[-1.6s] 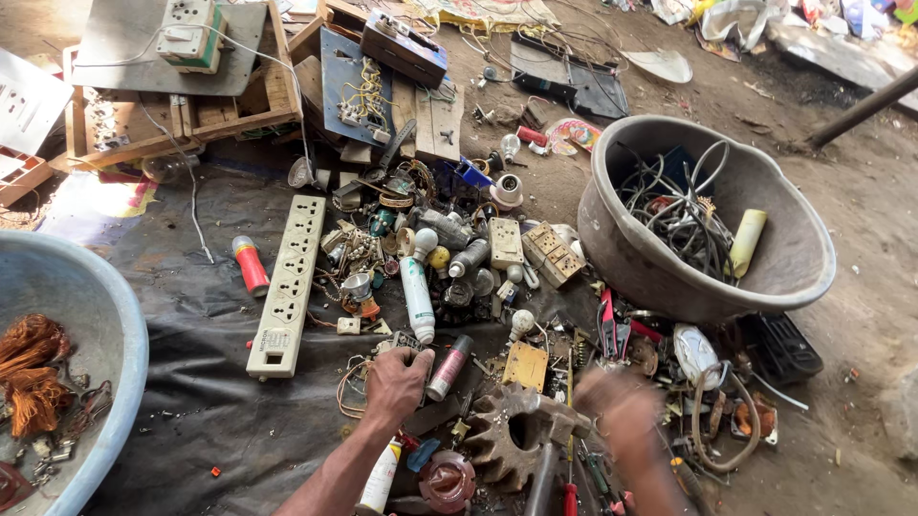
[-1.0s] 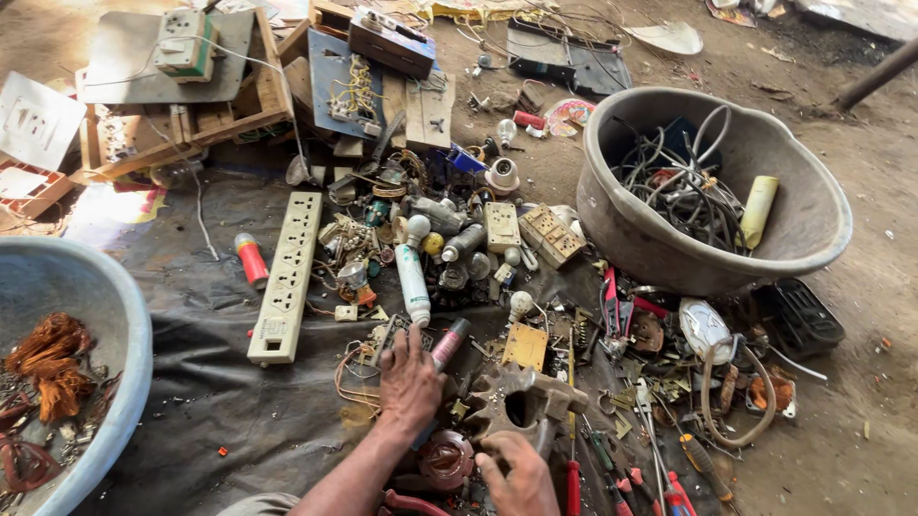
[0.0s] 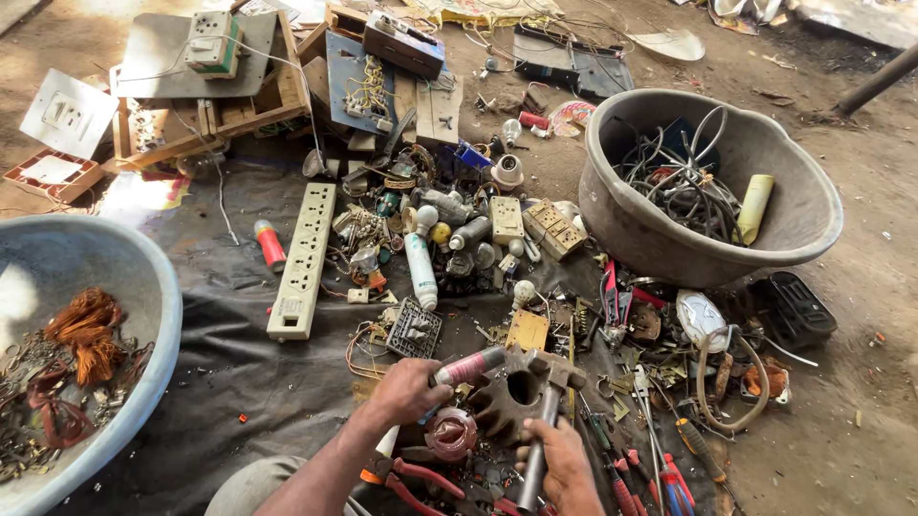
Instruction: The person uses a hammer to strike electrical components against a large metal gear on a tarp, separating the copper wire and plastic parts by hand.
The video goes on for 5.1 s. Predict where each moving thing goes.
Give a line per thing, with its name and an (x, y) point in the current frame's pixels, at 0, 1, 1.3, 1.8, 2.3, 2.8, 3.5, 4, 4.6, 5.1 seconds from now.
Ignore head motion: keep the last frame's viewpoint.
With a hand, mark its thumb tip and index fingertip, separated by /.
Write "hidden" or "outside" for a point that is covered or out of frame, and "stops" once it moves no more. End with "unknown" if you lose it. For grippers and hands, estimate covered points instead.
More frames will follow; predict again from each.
metal hammer: (549, 401) (645, 405) (531, 399) (704, 458) (574, 379) (544, 376) (601, 410) (565, 405) (547, 406) (538, 391)
pink cylindrical flashlight: (468, 368) (482, 380) (477, 379) (480, 372) (474, 374) (477, 376) (484, 380) (482, 378) (453, 379) (451, 379)
left hand: (449, 399)/(442, 387) (456, 399)/(447, 393) (458, 400)/(448, 393) (456, 396)/(447, 393) (450, 395)/(445, 381) (473, 392)/(450, 390) (476, 396)/(456, 390) (474, 395)/(454, 386) (435, 389)/(434, 375) (430, 387)/(434, 370)
right hand: (531, 424)/(537, 416) (577, 447)/(583, 423) (526, 433)/(546, 422) (544, 423)/(567, 418) (560, 428)/(564, 436) (533, 426)/(540, 432) (562, 450)/(574, 440) (547, 436)/(564, 430) (519, 442)/(542, 456) (483, 399)/(490, 383)

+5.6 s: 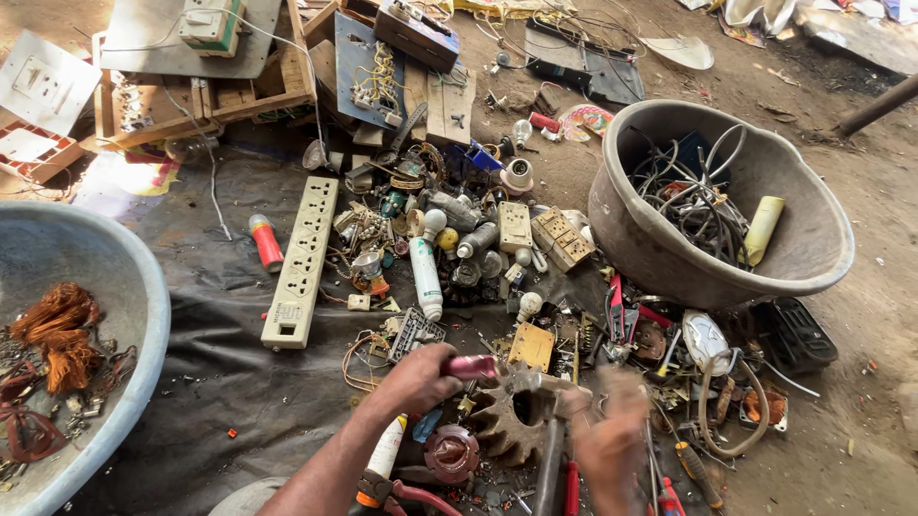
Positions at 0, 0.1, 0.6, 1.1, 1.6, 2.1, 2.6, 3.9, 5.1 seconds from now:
pink cylindrical flashlight: (470, 367) (484, 383) (412, 314) (437, 318) (443, 326) (441, 343) (435, 341) (780, 255) (780, 255)
round maroon plastic cover: (452, 453) (452, 453) (450, 448) (646, 320) (646, 320) (662, 304) (617, 297) hidden hidden
short yellow and white wire: (542, 387) (551, 383) (597, 357) stops
left hand: (461, 385)/(456, 372) (476, 400)/(472, 379) (430, 339)/(411, 331) (440, 340)/(419, 327) (445, 343)/(424, 333) (455, 344)/(433, 333) (448, 342)/(428, 335) (392, 321)/(385, 315) outside
right hand: (572, 387)/(611, 366) (525, 410)/(553, 377) (458, 452)/(480, 420) (472, 432)/(480, 420) (494, 395)/(504, 396) (639, 307)/(651, 306) (626, 311)/(621, 299) (565, 428)/(578, 413) outside/(544, 482)

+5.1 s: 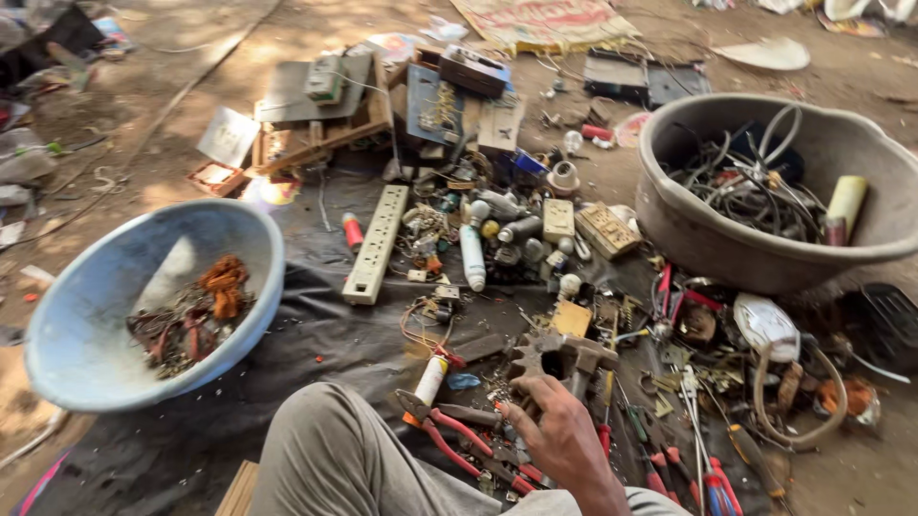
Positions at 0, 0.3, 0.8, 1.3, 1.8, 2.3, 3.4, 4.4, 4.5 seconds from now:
looped orange and yellow wires: (423, 325) (423, 325) (438, 335) (441, 321) (470, 331) (499, 357) hidden hidden hidden
small silver metal cup: (427, 246) (427, 246) (427, 246) (427, 246) (427, 246) (427, 246) hidden (453, 252) (454, 263)
left hand: (207, 443)/(198, 426) (323, 367)/(317, 354) (425, 300)/(416, 299) (433, 278)/(433, 284) (454, 272)/(458, 277) (483, 319)/(488, 322) (377, 280)/(377, 276) (455, 251)/(454, 256) (453, 258)/(455, 260)
right hand: (507, 406)/(521, 383) (509, 428)/(519, 399) (540, 446)/(550, 423) (544, 426)/(556, 403) (469, 359)/(465, 364) (505, 362)/(503, 352) (561, 352)/(556, 346) (499, 388)/(506, 374) (501, 385)/(508, 372)

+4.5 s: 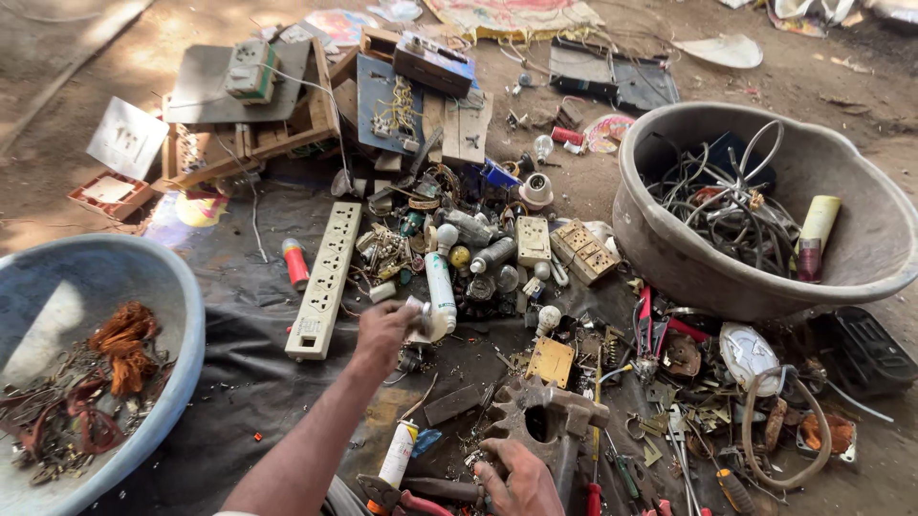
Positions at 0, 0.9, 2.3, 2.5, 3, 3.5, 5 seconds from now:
metal hammer: (574, 433) (564, 430) (547, 412) (531, 422) (591, 412) (588, 448) (556, 443)
small silver metal cup: (416, 311) (492, 396) (498, 401) (495, 401) (455, 366) (437, 372) hidden
white disc with small circuit board: (432, 327) (437, 351) stops
left hand: (414, 304)/(416, 305) (488, 406)/(490, 398) (479, 422)/(489, 411) (482, 424)/(487, 412) (468, 376)/(464, 375) (500, 402)/(501, 393) (254, 327)/(250, 313)
right hand: (481, 464)/(487, 441) (537, 465)/(568, 436) (553, 469)/(577, 428) (543, 472)/(560, 431) (581, 449)/(593, 436) (569, 462)/(587, 457) (556, 369)/(560, 354)

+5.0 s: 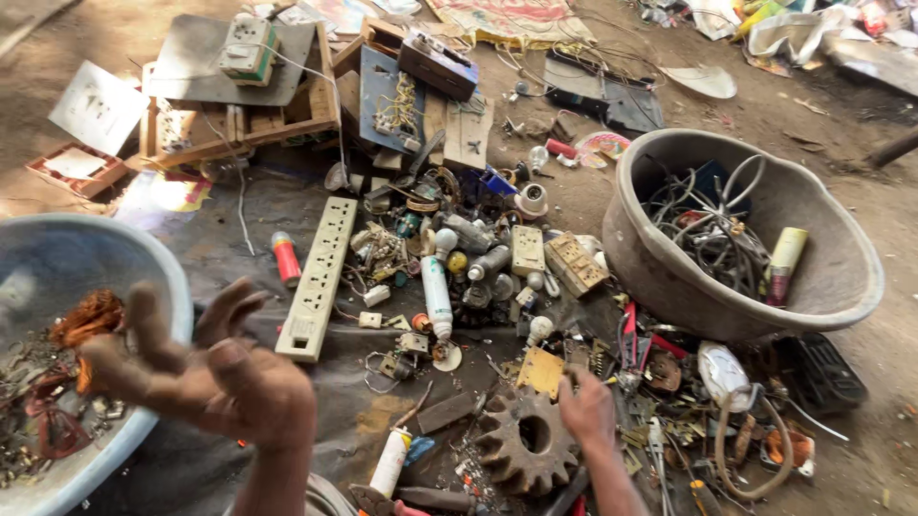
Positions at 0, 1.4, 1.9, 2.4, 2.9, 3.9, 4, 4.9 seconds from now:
metal hammer: (577, 484) (577, 484) (577, 484) (577, 484) (590, 465) (592, 460) (598, 454) (601, 448)
white disc with small circuit board: (446, 355) (446, 355) (443, 362) (473, 382) (487, 399) (503, 403) (507, 409) (515, 435)
left hand: (286, 328)/(284, 313) (404, 337)/(396, 331) (416, 338)/(406, 336) (466, 387)/(460, 375) (477, 403)/(477, 401) (492, 404)/(496, 399) (494, 411)/(502, 409) (514, 418)/(519, 426)
right hand: (560, 381)/(563, 367) (475, 324)/(472, 315) (453, 365)/(466, 359) (491, 393)/(485, 393) (557, 479)/(575, 469) (563, 473)/(589, 465) (561, 460)/(587, 441) (536, 437)/(529, 418)

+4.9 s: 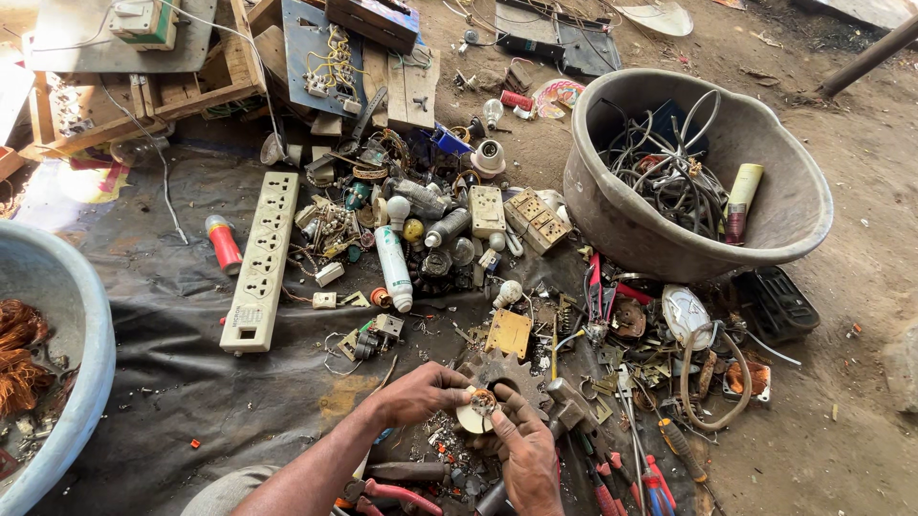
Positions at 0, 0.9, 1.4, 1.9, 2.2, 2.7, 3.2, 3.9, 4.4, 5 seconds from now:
metal hammer: (565, 414) (565, 414) (565, 414) (565, 414) (553, 424) (560, 426) (485, 413) (579, 411) (582, 411) (572, 402)
white disc with small circuit board: (478, 411) (487, 417) (486, 417) (477, 409) (466, 400) (462, 392) (459, 393) (463, 397) (462, 405) (469, 402)
left hand: (475, 395)/(482, 402) (475, 422)/(475, 424) (474, 422)/(475, 425) (469, 395)/(472, 405) (456, 388)/(464, 408) (448, 381)/(453, 396) (448, 385)/(460, 400) (450, 388)/(456, 401) stops
right hand: (500, 412)/(492, 392) (513, 401)/(490, 415) (513, 405)/(491, 418) (503, 407)/(501, 398) (535, 439)/(559, 431) (534, 448)/(539, 448) (505, 464)/(521, 418) (537, 453)/(563, 413) (525, 451)/(552, 410) (530, 458)/(553, 420)

